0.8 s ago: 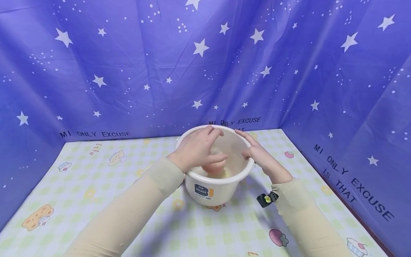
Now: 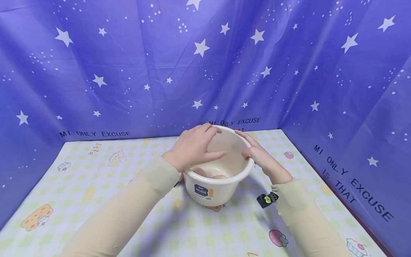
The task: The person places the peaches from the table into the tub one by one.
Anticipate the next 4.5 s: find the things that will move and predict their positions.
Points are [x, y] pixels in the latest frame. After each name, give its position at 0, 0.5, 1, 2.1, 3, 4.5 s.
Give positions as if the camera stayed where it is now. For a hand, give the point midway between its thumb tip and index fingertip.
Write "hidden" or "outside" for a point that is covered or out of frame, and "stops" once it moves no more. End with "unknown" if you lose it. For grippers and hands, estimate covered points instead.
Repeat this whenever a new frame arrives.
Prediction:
left hand: [228, 143] [226, 143] [226, 145] [217, 145] [201, 145] [177, 150]

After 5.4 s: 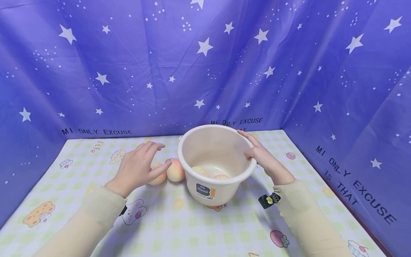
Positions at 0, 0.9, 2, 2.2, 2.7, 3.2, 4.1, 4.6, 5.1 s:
left hand: [171, 155] [163, 159] [164, 165] [165, 166] [168, 168] [168, 170] [168, 173] stops

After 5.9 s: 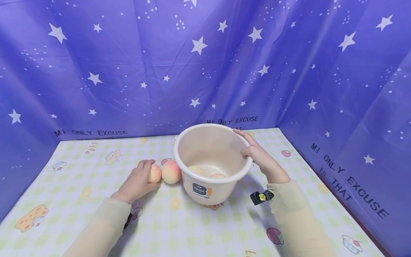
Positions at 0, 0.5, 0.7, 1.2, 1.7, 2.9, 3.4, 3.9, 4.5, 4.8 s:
yellow-pink peach: [153, 173] [152, 172] [152, 170] [148, 167] [149, 162] [156, 153] [157, 150] [157, 148] [156, 144] [159, 142]
left hand: [162, 173] [161, 171] [160, 169] [157, 165] [157, 161] [163, 150] [165, 148] [164, 146] [164, 142] [166, 141]

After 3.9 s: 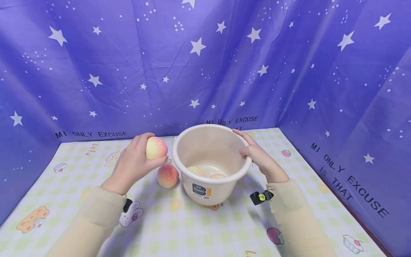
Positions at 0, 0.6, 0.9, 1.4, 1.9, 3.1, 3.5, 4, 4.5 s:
yellow-pink peach: [156, 148] [156, 145] [158, 143] [161, 141] [166, 140] [187, 139] [193, 139] [203, 140] [207, 141]
left hand: [164, 147] [163, 143] [165, 141] [169, 139] [175, 138] [197, 138] [202, 138] [212, 138] [216, 140]

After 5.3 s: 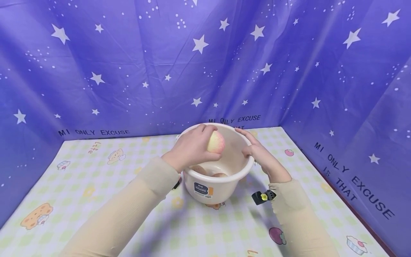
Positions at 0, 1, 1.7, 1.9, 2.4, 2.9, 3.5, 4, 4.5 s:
yellow-pink peach: [215, 143] [217, 145] [217, 165] stops
left hand: [224, 143] [225, 145] [227, 143] [226, 141] [217, 138] [204, 136] [188, 137] [178, 139] [173, 143]

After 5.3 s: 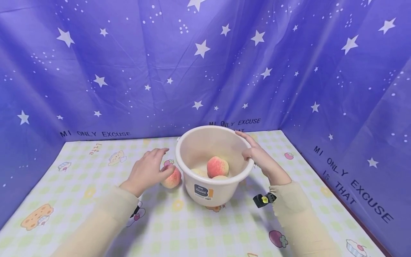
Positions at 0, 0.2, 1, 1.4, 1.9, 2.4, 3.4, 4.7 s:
reddish-pink peach: [171, 177] [171, 177] [172, 174] [174, 174] [174, 175] [175, 175] [170, 168] [167, 160]
left hand: [174, 157] [175, 161] [180, 169] [182, 171] [184, 172] [185, 173] [180, 166] [174, 159]

